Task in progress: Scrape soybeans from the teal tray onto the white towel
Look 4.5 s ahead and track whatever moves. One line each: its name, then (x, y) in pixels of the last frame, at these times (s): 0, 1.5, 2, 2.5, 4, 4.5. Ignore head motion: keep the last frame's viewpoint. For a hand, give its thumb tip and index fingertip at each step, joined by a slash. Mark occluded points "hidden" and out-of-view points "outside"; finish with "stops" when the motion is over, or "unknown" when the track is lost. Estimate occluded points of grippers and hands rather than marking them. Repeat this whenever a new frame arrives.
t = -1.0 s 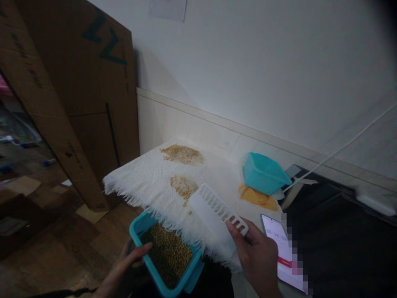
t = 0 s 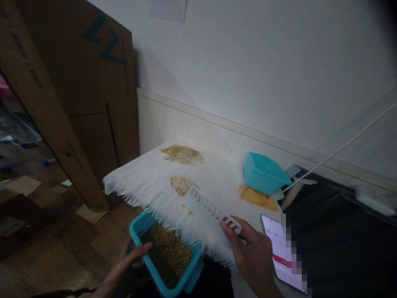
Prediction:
white slotted plastic scraper: (212, 214) (216, 202) (207, 219) (197, 233) (211, 220) (205, 221)
left hand: (152, 239)/(143, 229) (152, 240)/(143, 229) (143, 247)/(142, 232) (148, 240)/(144, 229) unknown
right hand: (225, 221)/(220, 222) (227, 208)/(225, 208) (223, 223)/(214, 225) (214, 239)/(206, 236) (224, 224)/(218, 225) (221, 225)/(211, 228)

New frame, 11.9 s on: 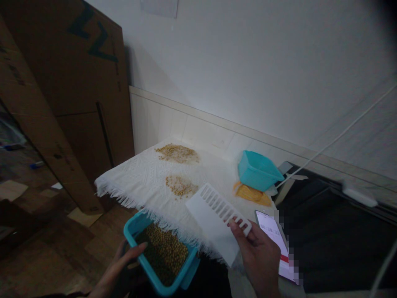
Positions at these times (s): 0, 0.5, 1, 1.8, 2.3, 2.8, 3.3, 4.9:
white slotted plastic scraper: (217, 222) (224, 211) (219, 205) (213, 205) (209, 206) (208, 208) (204, 210) (189, 224)
right hand: (231, 220)/(228, 221) (235, 208)/(236, 211) (230, 207)/(229, 209) (225, 209)/(223, 209) (222, 211)/(219, 211) (220, 213)/(217, 213) (218, 214)/(215, 214) (206, 226)/(199, 225)

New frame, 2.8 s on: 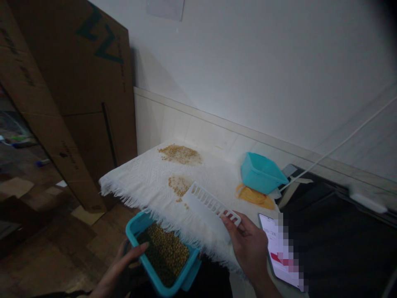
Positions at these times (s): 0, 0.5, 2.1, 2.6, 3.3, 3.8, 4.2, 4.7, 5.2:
white slotted plastic scraper: (211, 209) (207, 211) (192, 225) (203, 207) (199, 209) (193, 217) (207, 207) (201, 202) (206, 210)
right hand: (223, 215)/(220, 215) (221, 216)/(218, 216) (209, 227)/(202, 227) (217, 208)/(212, 210) (213, 211)/(209, 212) (208, 224)/(201, 223) (220, 211)/(216, 211) (214, 206)/(210, 206) (220, 214)/(216, 214)

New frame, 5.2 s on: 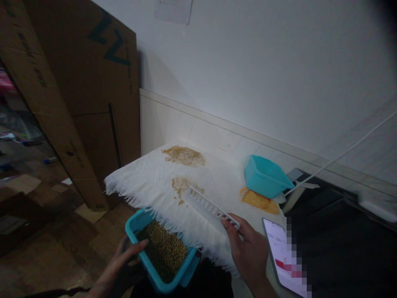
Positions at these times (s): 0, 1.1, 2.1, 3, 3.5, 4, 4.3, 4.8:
white slotted plastic scraper: (210, 213) (206, 220) (204, 206) (203, 214) (200, 211) (192, 210) (184, 225) (197, 200)
teal tray of soybeans: (163, 249) (163, 249) (161, 247) (160, 247) (160, 247) (156, 243) stops
left hand: (150, 236)/(140, 229) (150, 237)/(140, 229) (147, 234)/(138, 227) (146, 234)/(136, 227) (146, 234)/(138, 228) (144, 232)/(134, 226) stops
right hand: (226, 218)/(220, 218) (222, 223)/(216, 225) (218, 210)/(214, 209) (216, 218)/(212, 218) (213, 214)/(210, 213) (206, 214)/(201, 212) (202, 228)/(196, 229) (210, 207)/(207, 205)

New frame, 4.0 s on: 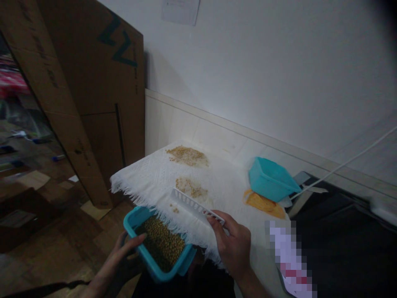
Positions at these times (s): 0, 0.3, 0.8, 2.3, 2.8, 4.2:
white slotted plastic scraper: (197, 211) (189, 227) (202, 201) (206, 211) (207, 211) (200, 209)
right hand: (211, 215)/(206, 214) (207, 230)/(201, 231) (215, 209)/(212, 207) (219, 215)/(216, 215) (221, 215)/(217, 215) (211, 214)/(209, 213)

